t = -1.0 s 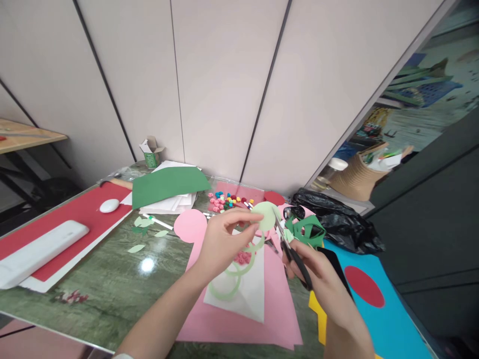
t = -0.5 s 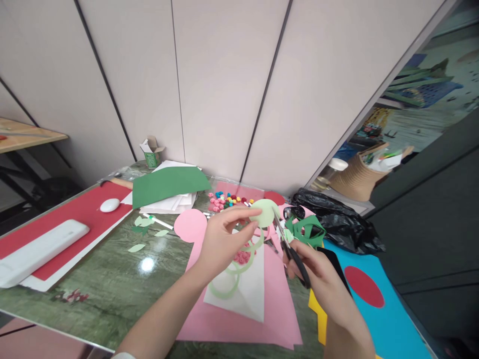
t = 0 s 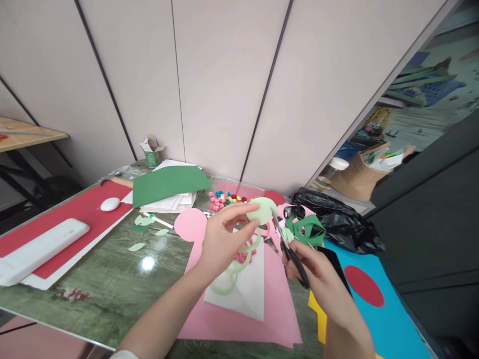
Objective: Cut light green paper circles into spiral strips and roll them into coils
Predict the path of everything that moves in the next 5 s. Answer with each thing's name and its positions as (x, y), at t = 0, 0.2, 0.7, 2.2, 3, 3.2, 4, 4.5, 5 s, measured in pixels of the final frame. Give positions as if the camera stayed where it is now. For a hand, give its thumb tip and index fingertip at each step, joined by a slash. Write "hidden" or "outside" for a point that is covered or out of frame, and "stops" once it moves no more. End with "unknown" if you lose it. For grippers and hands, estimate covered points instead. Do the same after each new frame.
light green paper circle with spiral strip: (262, 210) (264, 215) (263, 217) (263, 219) (263, 215) (262, 213) (263, 221) (264, 218) (262, 216)
left hand: (256, 223)/(258, 209) (258, 228)/(263, 213) (255, 227)/(263, 217) (257, 228)/(263, 217) (251, 223)/(259, 217) (253, 222)/(259, 209) (257, 229)/(265, 217) (253, 224)/(261, 222) (253, 223)/(260, 214)

